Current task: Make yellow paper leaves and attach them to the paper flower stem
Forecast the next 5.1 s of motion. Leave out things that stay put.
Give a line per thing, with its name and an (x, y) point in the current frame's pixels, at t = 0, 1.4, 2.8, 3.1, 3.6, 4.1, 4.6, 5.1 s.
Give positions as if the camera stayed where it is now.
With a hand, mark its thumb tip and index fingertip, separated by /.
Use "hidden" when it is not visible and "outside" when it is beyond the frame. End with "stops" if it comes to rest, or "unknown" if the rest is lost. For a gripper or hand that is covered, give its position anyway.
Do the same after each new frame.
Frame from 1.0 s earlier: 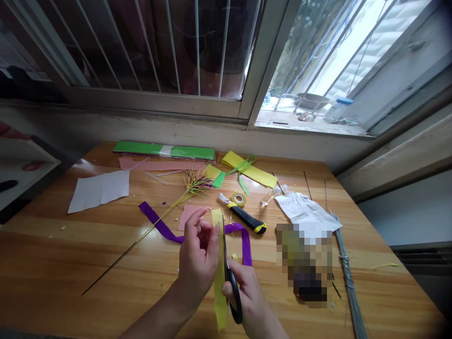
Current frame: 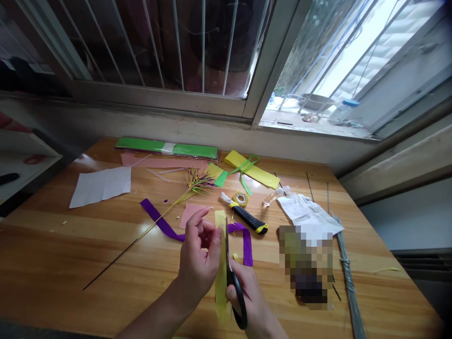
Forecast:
black-handled scissors: (230, 271) (233, 271) (230, 265) (230, 265) (234, 263) (236, 261) (235, 261) (237, 256)
long yellow paper leaf strip: (221, 267) (225, 269) (221, 249) (222, 251) (227, 251) (228, 257) (226, 256) (222, 255)
left hand: (218, 230)/(209, 210) (222, 232)/(214, 211) (215, 229)/(209, 210) (216, 227)/(211, 210) (221, 236)/(218, 217) (222, 236)/(219, 217) (222, 237)/(220, 219) (221, 232)/(214, 215)
right hand: (224, 287)/(226, 292) (229, 285)/(235, 289) (220, 278)/(228, 291) (223, 283)/(226, 292) (232, 281)/(226, 286) (233, 280)/(230, 286) (226, 277)/(231, 288) (227, 261)/(235, 278)

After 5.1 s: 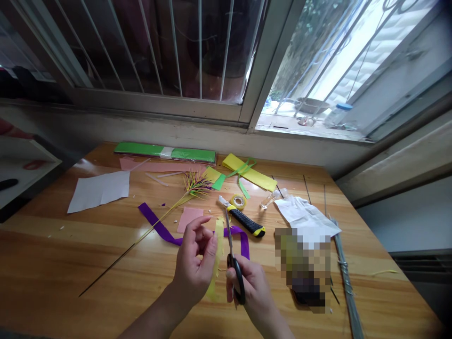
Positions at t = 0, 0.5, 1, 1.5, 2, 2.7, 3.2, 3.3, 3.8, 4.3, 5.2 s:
black-handled scissors: (232, 259) (247, 216) (242, 209) (239, 209) (230, 261) (227, 266) stops
long yellow paper leaf strip: (216, 258) (188, 277) (190, 277) (212, 256) (214, 252) (217, 265) stops
left hand: (215, 235)/(209, 218) (212, 235)/(207, 235) (219, 236)/(223, 240) (218, 232)/(214, 239) (213, 228)/(211, 236) (216, 229)/(213, 238) (217, 231)/(213, 240) (215, 230)/(213, 239) (214, 230)/(211, 239) (213, 229)/(210, 239) (214, 232)/(211, 243)
right hand: (222, 264)/(230, 282) (225, 221)/(230, 220) (219, 224)/(229, 221) (220, 221)/(230, 220) (230, 283)/(222, 282) (224, 290)/(226, 289) (225, 289)/(226, 290) (223, 289)/(232, 290) (219, 284)/(233, 289) (215, 281)/(231, 290) (227, 289)/(226, 290)

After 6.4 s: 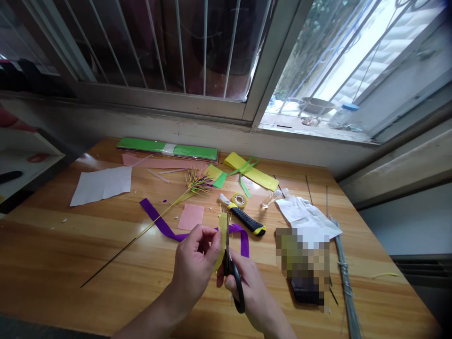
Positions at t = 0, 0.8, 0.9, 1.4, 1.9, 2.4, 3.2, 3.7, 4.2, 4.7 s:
black-handled scissors: (229, 258) (228, 258) (228, 258) (229, 258) (230, 258) (232, 259) (231, 259) (232, 259) (233, 247) (231, 243)
long yellow paper leaf strip: (222, 245) (222, 245) (222, 245) (224, 245) (223, 248) (222, 251) (224, 250) (222, 250) (214, 249) (197, 221)
left hand: (219, 235)/(216, 240) (218, 237)/(218, 243) (218, 236)/(217, 242) (220, 237)/(219, 244) (220, 238)/(218, 245) (219, 238)/(218, 245) (221, 239)/(219, 248) (220, 239)/(217, 247) (212, 234)/(212, 239) (202, 205)/(199, 209)
right hand: (224, 279)/(219, 276) (223, 275)/(222, 278) (221, 276)/(221, 278) (221, 272)/(221, 277) (221, 272)/(226, 280) (223, 272)/(231, 281) (220, 274)/(230, 282) (223, 272)/(233, 283) (224, 251)/(231, 267) (239, 250)/(242, 248)

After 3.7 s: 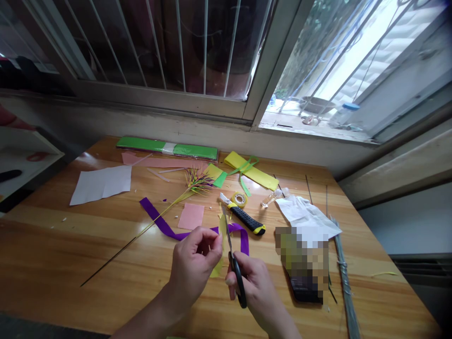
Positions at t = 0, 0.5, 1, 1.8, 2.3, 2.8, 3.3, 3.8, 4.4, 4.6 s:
black-handled scissors: (232, 258) (233, 246) (231, 242) (229, 243) (229, 244) (229, 245) (231, 245) (237, 244) (239, 264) (228, 277)
long yellow paper leaf strip: (222, 250) (214, 248) (197, 220) (155, 241) (186, 240) (201, 229) (201, 231) (192, 221) (197, 214) (199, 214)
left hand: (220, 238)/(218, 246) (213, 233)/(212, 238) (202, 204)/(199, 208) (174, 204)/(168, 203) (193, 208)/(192, 212) (194, 208)/(196, 212) (202, 214)/(206, 210) (189, 205)/(197, 200) (188, 196)/(196, 190) (191, 197)/(200, 192)
right hand: (223, 271)/(233, 282) (224, 250)/(231, 266) (239, 249)/(242, 248) (242, 249)/(237, 245) (212, 232)/(214, 233) (197, 250)/(198, 248) (240, 252)/(234, 242) (246, 253)/(243, 246) (254, 300)/(222, 288) (241, 306)/(219, 304)

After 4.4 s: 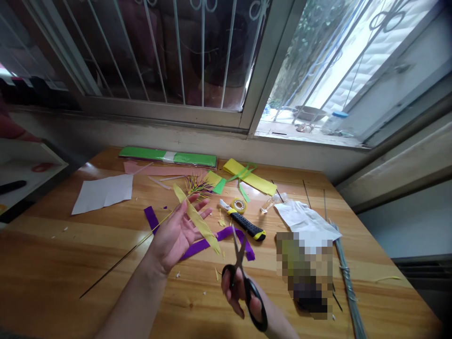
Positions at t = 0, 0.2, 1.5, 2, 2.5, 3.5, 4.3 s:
black-handled scissors: (239, 268) (229, 282) (210, 256) (223, 253) (223, 256) (209, 251) (209, 251)
long yellow paper leaf strip: (197, 219) (199, 219) (186, 216) (172, 212) (185, 232) (212, 225) (207, 246)
paper flower on wire stem: (170, 214) (170, 214) (170, 214) (170, 214) (170, 214) (169, 214) (163, 200)
left hand: (188, 202)/(196, 196) (191, 203)/(200, 198) (172, 208)/(177, 199) (166, 202)/(174, 197) (193, 220)/(198, 213) (171, 214)/(171, 214) (171, 200)/(169, 203)
right hand: (254, 303)/(223, 294) (242, 310)/(220, 311) (209, 261)/(198, 280) (223, 263)/(227, 269) (239, 271)/(233, 260) (205, 236)/(207, 236) (204, 252)/(203, 251)

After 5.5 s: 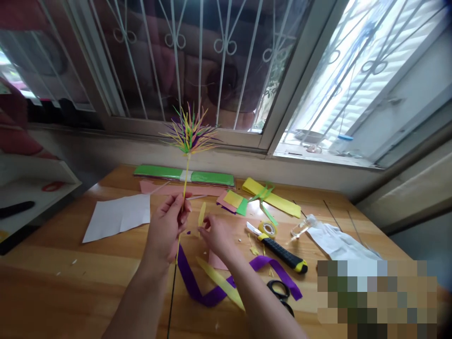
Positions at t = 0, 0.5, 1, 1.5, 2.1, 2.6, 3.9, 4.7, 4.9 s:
long yellow paper leaf strip: (221, 282) (221, 282) (221, 282) (221, 282) (221, 282) (221, 282) (221, 282) (218, 265) (258, 245)
paper flower on wire stem: (182, 207) (177, 201) (183, 210) (207, 216) (236, 225) (258, 232) (196, 215) (193, 219) (201, 223)
short yellow paper leaf: (202, 214) (202, 212) (199, 214) (246, 204) (268, 203) (273, 208) (204, 177) (206, 178) (214, 179)
left hand: (188, 195)/(191, 194) (188, 192)/(193, 197) (192, 194)/(193, 192) (211, 201)/(213, 208) (227, 222)/(226, 214) (248, 231)/(253, 241) (196, 199)/(199, 204) (197, 201)/(200, 205) (205, 204)/(208, 210)
right hand: (202, 227)/(205, 223) (200, 217)/(201, 219) (199, 217)/(201, 216) (243, 208)/(246, 210) (266, 206)/(264, 211) (267, 209)/(274, 214) (225, 243)/(228, 247) (222, 268)/(223, 267) (258, 242)/(256, 236)

